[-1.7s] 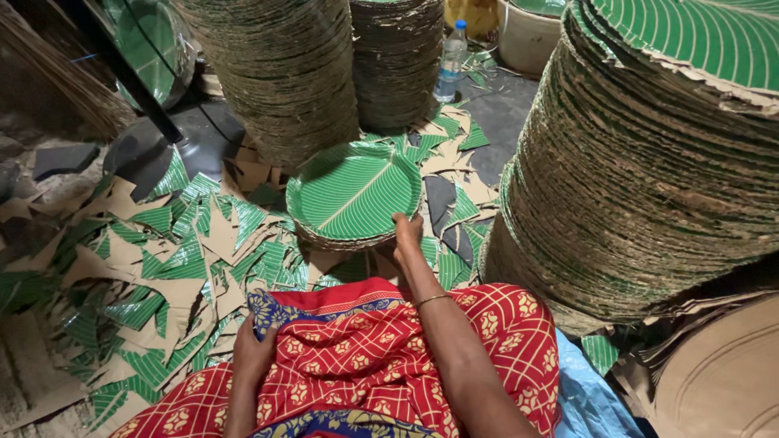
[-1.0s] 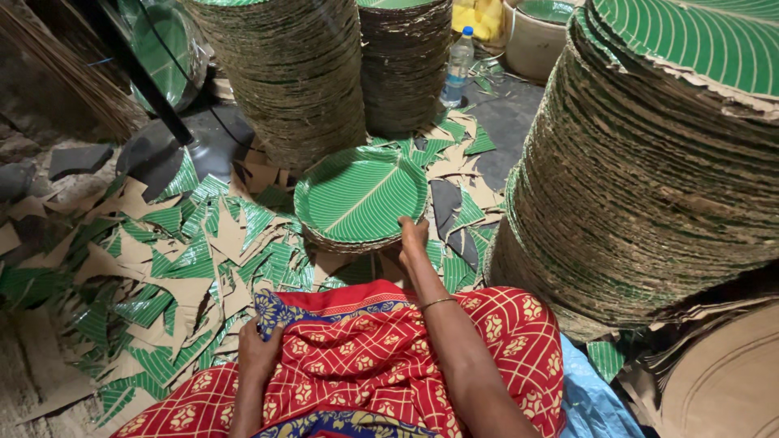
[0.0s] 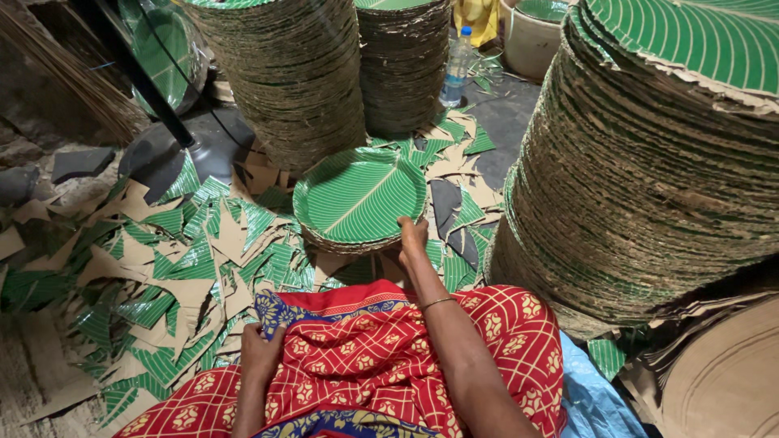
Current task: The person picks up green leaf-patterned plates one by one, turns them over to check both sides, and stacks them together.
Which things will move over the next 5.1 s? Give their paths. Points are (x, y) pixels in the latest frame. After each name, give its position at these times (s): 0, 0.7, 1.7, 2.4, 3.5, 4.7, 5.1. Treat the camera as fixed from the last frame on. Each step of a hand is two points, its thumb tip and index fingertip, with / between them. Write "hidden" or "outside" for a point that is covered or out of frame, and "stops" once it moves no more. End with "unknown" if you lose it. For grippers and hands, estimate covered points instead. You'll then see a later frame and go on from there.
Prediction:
stack of green leaf-patterned plates: (360, 198) (361, 198) (348, 208) (355, 217) (367, 215) (378, 222) (372, 225)
small bunch of green leaf-patterned plates: (360, 195) (361, 195) (348, 204) (358, 212) (369, 210) (381, 215) (373, 219)
left hand: (283, 325)/(260, 326) (283, 323)/(260, 323) (276, 316)/(271, 322) (289, 318)/(286, 317) (285, 318)/(286, 311) (284, 319)/(286, 312) (286, 314)/(284, 305)
right hand: (400, 219)/(412, 218) (401, 219)/(413, 217) (395, 220)/(402, 212) (405, 224)/(410, 214) (413, 220)/(426, 212) (428, 228)/(442, 215) (424, 225)/(438, 216)

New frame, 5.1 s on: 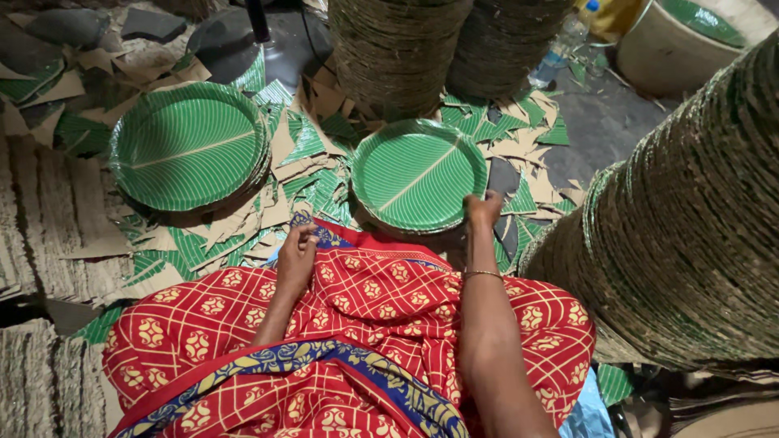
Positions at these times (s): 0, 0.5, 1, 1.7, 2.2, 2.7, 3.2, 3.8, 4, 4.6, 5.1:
stack of green leaf-patterned plates: (419, 180) hidden hidden hidden (404, 213) stops
small bunch of green leaf-patterned plates: (419, 174) (427, 147) (427, 141) (430, 120) (574, 89) (645, 74) (608, 71) (549, 46) (539, 36) (519, 34) (496, 38)
left hand: (315, 239)/(315, 230) (323, 235)/(321, 224) (351, 193)/(326, 161) (332, 168)/(310, 142) (385, 83)/(368, 68) (449, 61)/outside (413, 76)/(405, 43) (358, 51)/(337, 23) (352, 54)/(326, 27) (330, 50)/(321, 36) (310, 46)/(302, 29)
right hand: (469, 196)/(485, 192) (497, 170)/(508, 162) (508, 155)/(524, 129) (552, 143)/(527, 126) (691, 191)/(661, 154) (585, 201)/(714, 221) (681, 199)/(694, 162) (615, 176)/(626, 149) (580, 173)/(600, 138) (613, 183)/(594, 169) (639, 186)/(623, 170)

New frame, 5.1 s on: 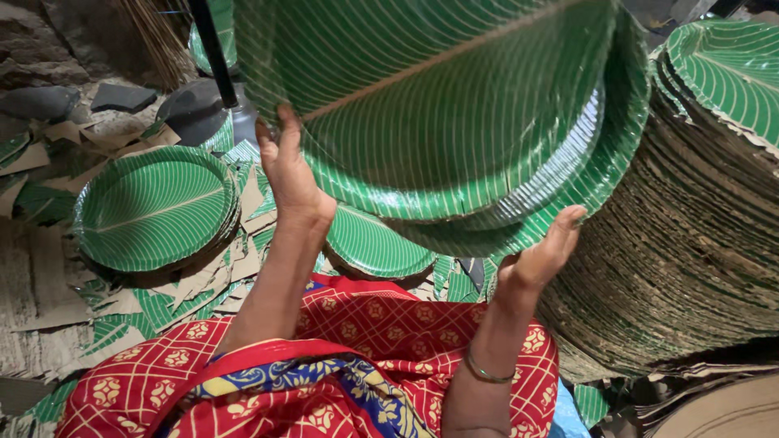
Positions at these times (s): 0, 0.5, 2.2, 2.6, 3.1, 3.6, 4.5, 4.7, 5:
small bunch of green leaf-patterned plates: (444, 97) (415, 108) (397, 154) (381, 177) (371, 202) (437, 152) (400, 213) stops
left hand: (284, 111)/(277, 97) (283, 130)/(287, 126) (331, 186)/(299, 183) (335, 237)/(312, 222) (330, 254)/(294, 236) (320, 256)/(314, 241) (317, 264)/(316, 252) (318, 264)/(318, 252) (318, 267)/(320, 257)
right hand: (582, 212)/(571, 200) (532, 198)/(574, 172) (473, 180)/(494, 154) (446, 192)/(458, 163) (429, 218)/(439, 168) (487, 196)/(504, 167) (455, 222)/(471, 204) (448, 227)/(469, 214) (442, 228)/(463, 217)

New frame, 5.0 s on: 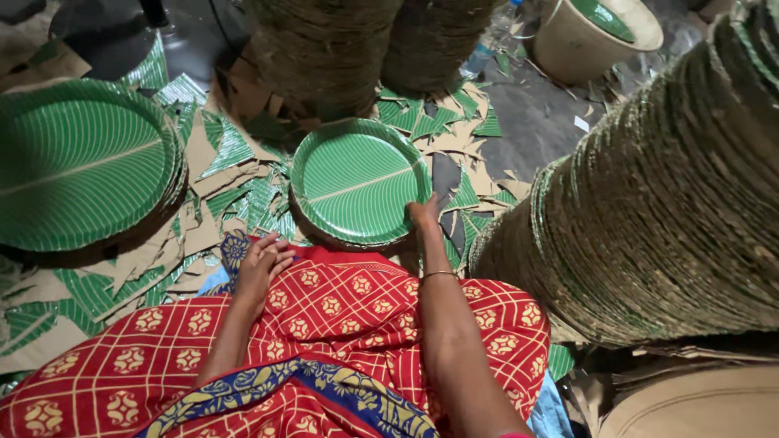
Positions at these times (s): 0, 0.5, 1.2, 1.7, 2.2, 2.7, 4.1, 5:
stack of green leaf-patterned plates: (360, 185) (357, 180) (353, 179) (345, 175) (339, 174) (341, 175) (416, 148) (462, 131)
small bunch of green leaf-patterned plates: (362, 181) (360, 179) (356, 176) (350, 173) (345, 173) (346, 174) (423, 145) (464, 123)
right hand: (408, 200)/(430, 188) (406, 200)/(426, 193) (402, 190)/(398, 193) (394, 191)/(393, 189) (389, 192)/(397, 186) (386, 195)/(392, 183) (430, 186)/(443, 186) (465, 163)/(473, 181)

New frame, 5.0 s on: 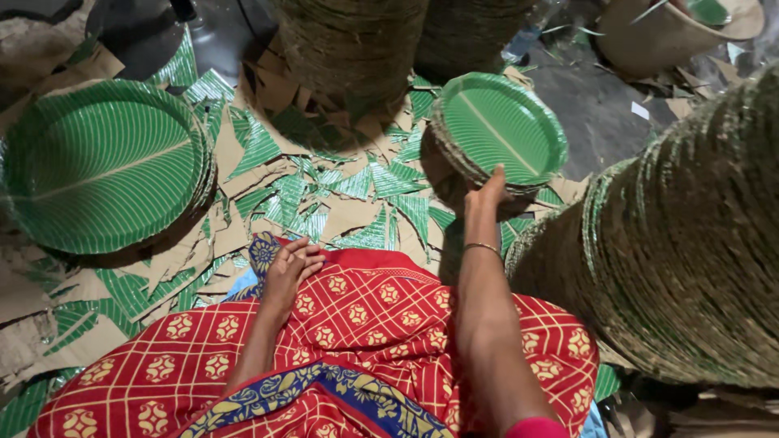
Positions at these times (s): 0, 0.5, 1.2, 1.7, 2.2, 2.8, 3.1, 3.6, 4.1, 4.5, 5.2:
stack of green leaf-patterned plates: (499, 134) (516, 140) (532, 133) stops
small bunch of green leaf-patterned plates: (503, 128) (520, 134) (536, 129) stops
stack of green leaf-patterned plates: (107, 167) (107, 167) (107, 167) (107, 167) (107, 167) (107, 167) (124, 171) (124, 173) (186, 165) (339, 242) (341, 251)
green leaf-patterned plate: (103, 164) (103, 164) (103, 164) (103, 164) (103, 164) (103, 164) (124, 167) (133, 164) (196, 149) (337, 193) (357, 186)
left hand: (302, 252)/(305, 241) (304, 249)/(308, 238) (303, 251)/(305, 240) (316, 252)/(321, 241) (304, 247)/(305, 230) (136, 236)/(101, 244) (159, 227)/(136, 245) (147, 220)/(131, 237) (192, 228)/(184, 220) (282, 243)/(268, 214) (307, 239)/(296, 215)
right hand: (500, 164)/(509, 181) (515, 166)/(508, 170) (534, 157)/(528, 168) (501, 145)/(517, 146) (277, 223)/(272, 218) (276, 279)/(277, 250) (286, 279)/(288, 251) (284, 270)/(287, 239) (327, 235)/(327, 224) (439, 178)/(428, 167) (425, 188)/(427, 180)

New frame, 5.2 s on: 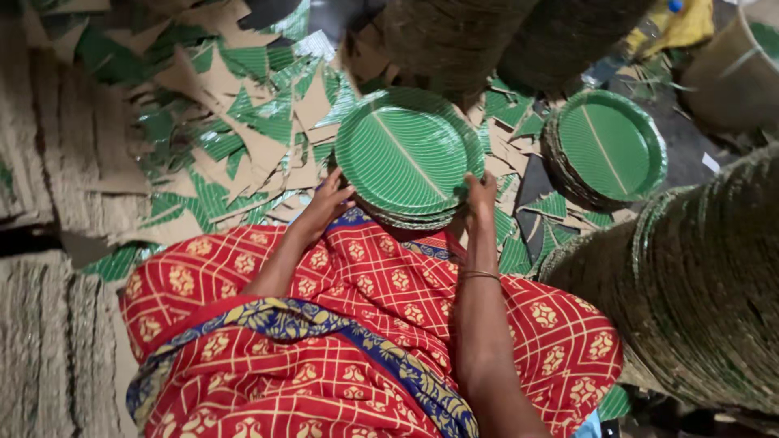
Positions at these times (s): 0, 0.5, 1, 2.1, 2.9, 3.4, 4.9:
stack of green leaf-patterned plates: (409, 161) (256, 238) (256, 238) (256, 238) (256, 238) (256, 238) hidden
green leaf-patterned plate: (409, 151) (390, 152) (386, 133) (193, 110) (277, 94) (334, 87) (383, 104)
triangular paper scrap: hidden hidden hidden (411, 146) (307, 34) (363, 9) hidden
left hand: (351, 188)/(344, 166) (347, 186)/(338, 163) (326, 167)/(315, 160) (207, 164)/(212, 149) (244, 165)/(241, 152) (300, 178)/(285, 168) (288, 164)/(288, 150)
right hand: (468, 176)/(471, 170) (466, 170)/(465, 164) (457, 157)/(469, 138) (425, 177)/(432, 162) (389, 148)/(382, 129) (397, 145)/(431, 110) (457, 144)/(471, 136)

